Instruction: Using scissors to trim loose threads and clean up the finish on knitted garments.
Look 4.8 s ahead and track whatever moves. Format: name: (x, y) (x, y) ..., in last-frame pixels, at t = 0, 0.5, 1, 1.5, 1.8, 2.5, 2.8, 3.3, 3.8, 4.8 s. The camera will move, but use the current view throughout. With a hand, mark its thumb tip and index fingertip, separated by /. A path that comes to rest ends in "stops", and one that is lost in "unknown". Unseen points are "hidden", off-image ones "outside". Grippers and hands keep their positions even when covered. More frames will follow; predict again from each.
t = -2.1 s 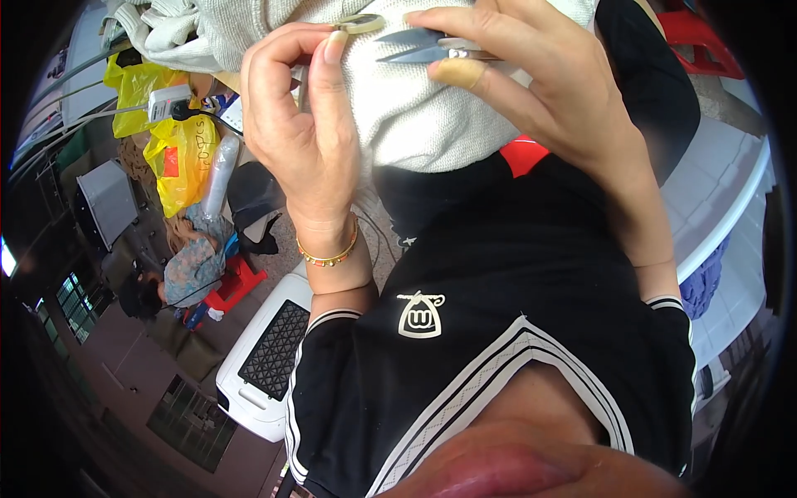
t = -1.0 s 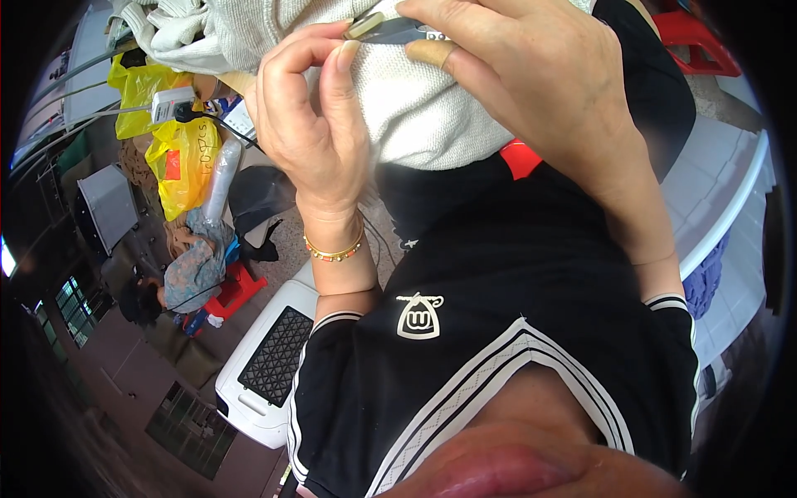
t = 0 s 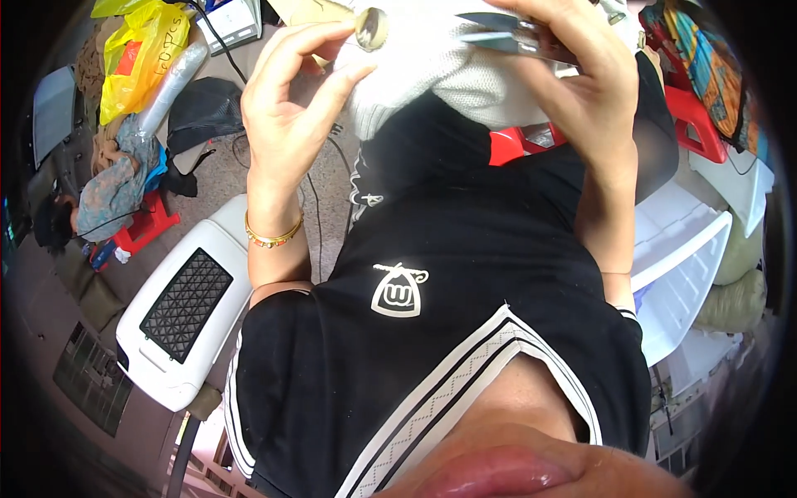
metal thread snips: (521, 36) (601, 45) (543, 35) (524, 10) (529, 6) (531, 5) (528, 4) outside outside (442, 43)
cream knitted cardigan: (430, 62) (504, 50) (486, 58) (480, 47) (483, 45) (484, 48) (484, 49) (483, 44) (465, 50) (444, 52)
left hand: (364, 67)/(347, 24) (439, 11)/outside (446, 19)/outside outside outside outside outside outside (371, 62)/(346, 26) (407, 60)/(384, 14)
right hand: (503, 53)/outside (582, 45)/(584, 15) (535, 58)/outside (529, 36)/outside (532, 27)/outside (535, 27)/outside (533, 26)/outside (546, 17)/outside (546, 6)/outside (474, 68)/(442, 23)

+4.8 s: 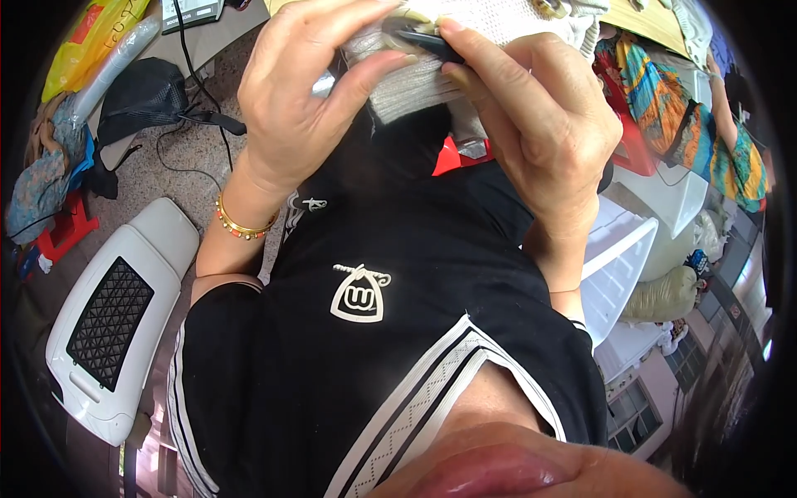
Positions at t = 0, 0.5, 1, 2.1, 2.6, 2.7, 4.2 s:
metal thread snips: (438, 47) (491, 35) (500, 40) (477, 39) (523, 54) (537, 62) (594, 151)
cream knitted cardigan: (436, 56) (444, 67) (437, 63) (413, 60) (440, 57) (448, 57) (440, 60)
left hand: (390, 57)/(386, 6) (372, 40)/(372, 19) (371, 35)/(366, 13) outside (398, 43)/outside (394, 65)/(391, 2) (174, 1)/(131, 18)
right hand: (459, 76)/(451, 28) (470, 65)/(483, 1) (472, 70)/(488, 7) (483, 76)/(500, 17) (513, 83)/(536, 21) (524, 87)/(553, 32) (592, 136)/(602, 137)

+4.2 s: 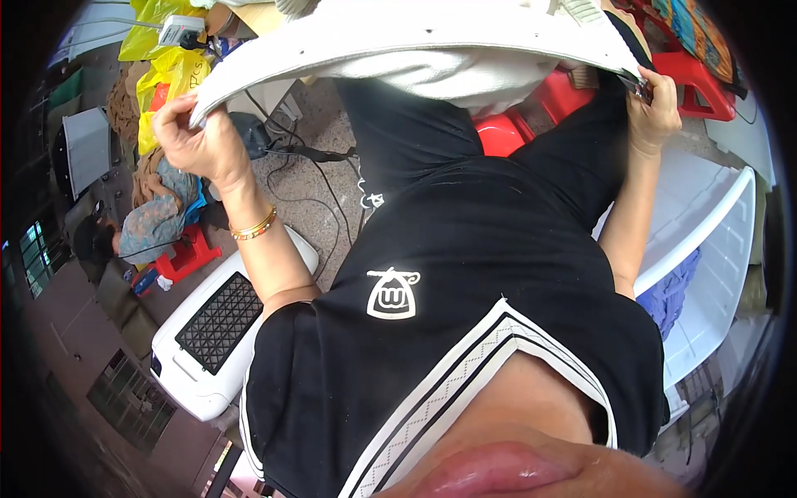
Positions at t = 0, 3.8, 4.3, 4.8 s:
metal thread snips: (640, 87) hidden (606, 83) (605, 70)
cream knitted cardigan: (436, 50) (393, 54) (393, 54) (463, 36)
right hand: (633, 71)/(639, 66) (595, 78)/(607, 63) (598, 74)/(606, 62) (573, 65)/(585, 37)

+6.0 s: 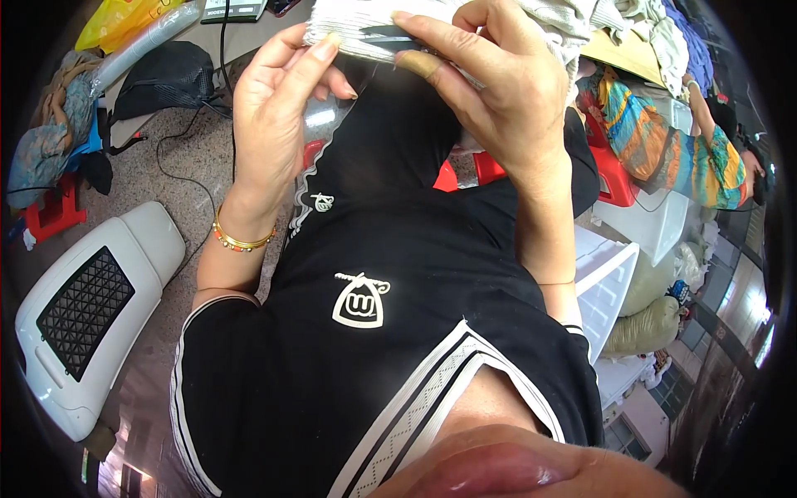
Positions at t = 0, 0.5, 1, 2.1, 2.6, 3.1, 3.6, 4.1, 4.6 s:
metal thread snips: (408, 40) (416, 43) (493, 65) hidden (634, 213) (599, 200) (576, 114) (559, 26) (673, 171)
cream knitted cardigan: (436, 27) (441, 30) (431, 68) (675, 251) (584, 135) (576, 44) hidden hidden hidden
cream knitted cardigan: hidden hidden hidden hidden (565, 22) (565, 22) (541, 0) (585, 6) (557, 22)
left hand: (325, 46)/(339, 25) (333, 48)/(344, 27) (254, 50)/(257, 11) (644, 272)/(689, 202) (648, 139)/(637, 128) unknown
right hand: (415, 63)/(413, 12) (421, 67)/(423, 17) (472, 77)/(499, 37) unknown

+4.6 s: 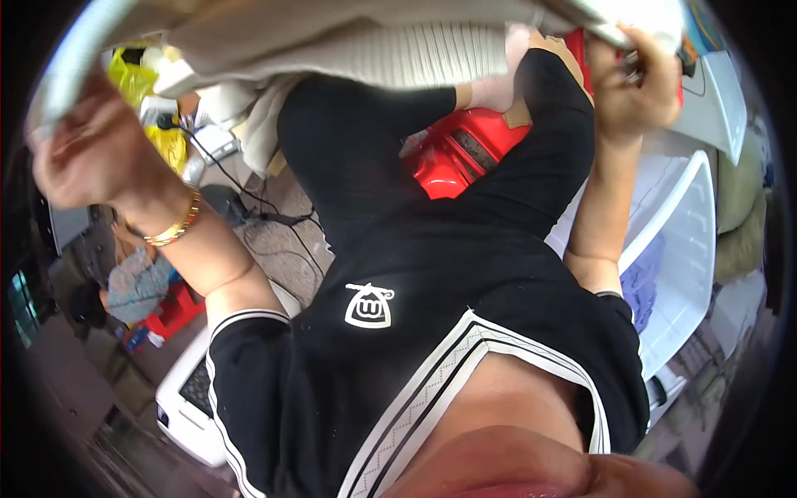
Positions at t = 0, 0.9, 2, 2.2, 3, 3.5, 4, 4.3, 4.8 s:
metal thread snips: (630, 65) (503, 90) (320, 75) (311, 75) (338, 67) (333, 70) (314, 60) (300, 63) (340, 58)
cream knitted cardigan: (367, 37) (251, 131) (270, 117) (263, 115) (287, 112) (285, 106) (274, 100) (268, 101) (289, 102)
right hand: (595, 35)/(618, 19) (495, 105)/(491, 78) (317, 83)/(294, 47) (322, 90)/(297, 49) (342, 95)/(321, 46) (343, 90)/(324, 46) (321, 72)/(308, 38) (308, 73)/(288, 45) (353, 66)/(337, 35)

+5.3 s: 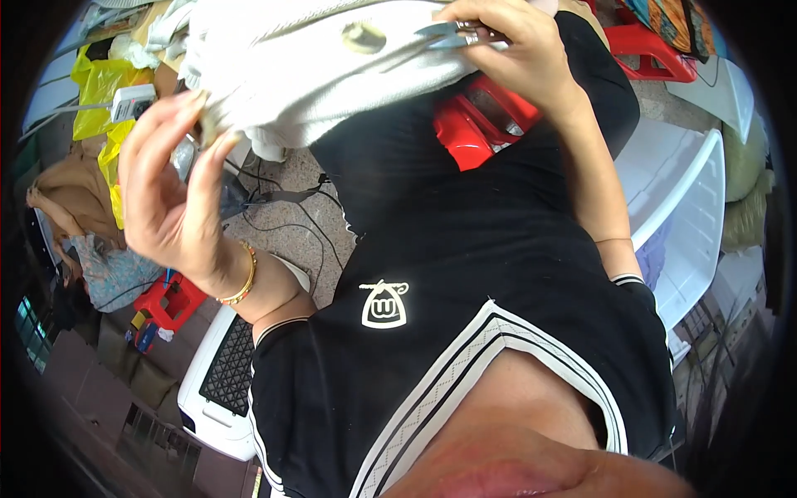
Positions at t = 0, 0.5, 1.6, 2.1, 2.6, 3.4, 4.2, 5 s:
metal thread snips: (463, 34) (425, 136) (322, 73) (311, 75) (305, 69) (397, 51) (368, 66) (320, 99)
cream knitted cardigan: (349, 65) (346, 85) (324, 105) (323, 104) (317, 96) (304, 73) (319, 97) (306, 109)
left hand: (223, 130)/(182, 104) (291, 136)/(237, 119) (282, 116)/(283, 92) (282, 114)/(281, 92) (272, 109)/(273, 85) (178, 117)/(184, 104) (268, 95)/(263, 89) (247, 103)/(247, 97)
right hand: (462, 42)/(437, 6) (420, 111)/(406, 101) (354, 88)/(309, 45) (348, 87)/(306, 51) (335, 65)/(285, 53) (404, 77)/(372, 20) (382, 88)/(344, 40) (338, 99)/(307, 74)

